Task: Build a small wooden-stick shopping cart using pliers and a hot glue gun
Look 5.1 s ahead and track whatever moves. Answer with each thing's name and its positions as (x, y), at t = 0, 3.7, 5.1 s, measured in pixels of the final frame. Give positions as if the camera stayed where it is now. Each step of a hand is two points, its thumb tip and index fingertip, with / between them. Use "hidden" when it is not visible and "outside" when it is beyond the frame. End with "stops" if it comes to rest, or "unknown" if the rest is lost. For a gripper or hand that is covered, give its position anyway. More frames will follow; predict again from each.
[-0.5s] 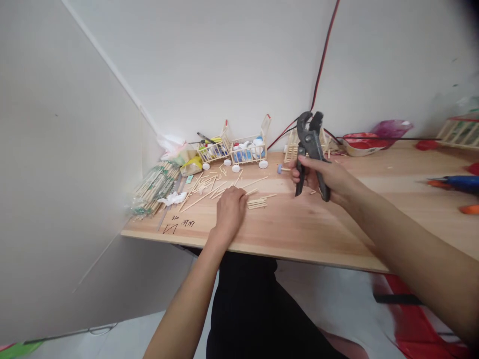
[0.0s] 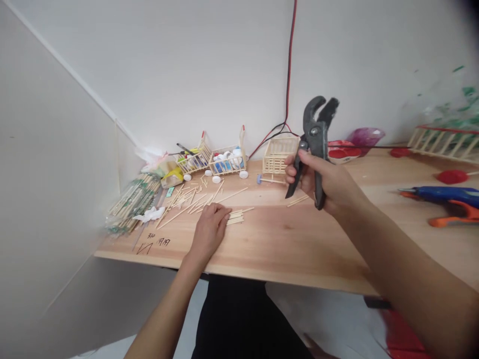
black cutting pliers: (314, 145) (244, 180) (220, 163)
right hand: (299, 151)/(292, 162) (252, 186)/(248, 199) (224, 174)/(239, 174)

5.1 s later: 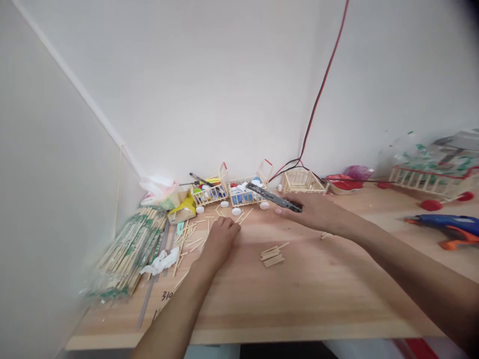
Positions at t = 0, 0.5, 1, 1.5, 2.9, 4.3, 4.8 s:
black cutting pliers: (275, 198) (317, 187) (318, 191) (215, 238) (209, 239) stops
blue hot glue gun: (449, 223) (449, 223) (449, 223) (449, 223) (449, 223) (413, 204) (367, 209)
left hand: (234, 233)/(239, 232) (276, 258)/(277, 258) (260, 254)/(261, 256) (237, 266)/(246, 257) (261, 249)/(255, 223) outside/(438, 246) outside/(478, 261)
right hand: (275, 209)/(278, 207) (315, 199)/(315, 200) (315, 206)/(312, 207) (222, 247)/(225, 230) (389, 300)/(354, 247) outside (471, 254)/(468, 237)

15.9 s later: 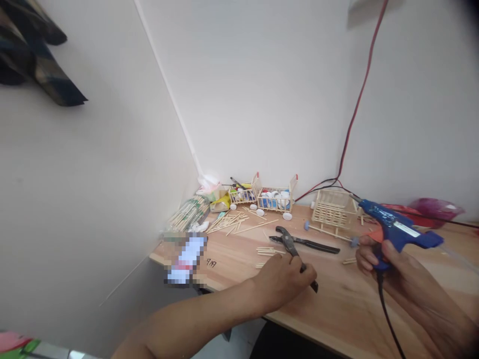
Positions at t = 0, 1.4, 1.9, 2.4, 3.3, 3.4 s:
blue hot glue gun: (397, 229) hidden hidden (398, 230) outside (458, 249)
smartphone: (187, 259) (187, 259) (186, 259) (224, 231) stops
left hand: (301, 275)/(308, 267) (195, 237)/(190, 227) (186, 279)/(165, 259) (184, 270)/(170, 250) (437, 316)/(430, 306) (463, 311)/(451, 305)

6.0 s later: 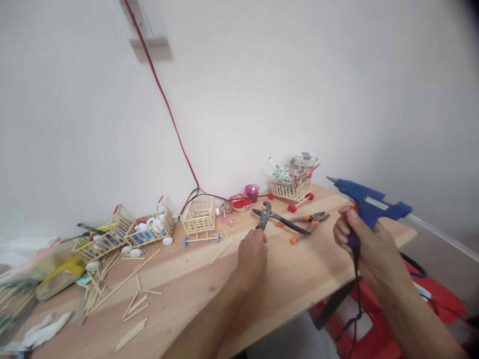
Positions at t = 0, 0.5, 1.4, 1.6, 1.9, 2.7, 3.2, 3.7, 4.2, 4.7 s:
black cutting pliers: (266, 219) (253, 223) (240, 236) stops
blue hot glue gun: (369, 204) (306, 201) (253, 201) (248, 200) (250, 202) (250, 208) (253, 206) (252, 206) (250, 206) (239, 218)
thin wooden stick: (220, 251) (220, 251) (220, 251) (220, 250) (220, 249) (225, 235) (232, 240) (233, 241) (234, 242) (220, 258)
thin wooden stick: hidden (221, 249) (221, 249) (221, 249) (221, 249) (221, 249) (221, 249) (221, 249) (222, 253) (198, 255)
left hand: (259, 246)/(268, 245) (247, 248)/(255, 240) (217, 257)/(221, 255) (217, 259)/(219, 257) (216, 259)/(217, 258) (226, 245)/(226, 244) (226, 239)/(229, 242) (230, 242)/(232, 246) (224, 258)/(224, 261) (219, 248)/(219, 254)
right hand: (345, 209)/(341, 215) (292, 208)/(292, 213) (245, 208)/(245, 212) (240, 206)/(240, 210) (242, 210)/(243, 214) (237, 219)/(241, 218) (240, 218)/(244, 215) unknown

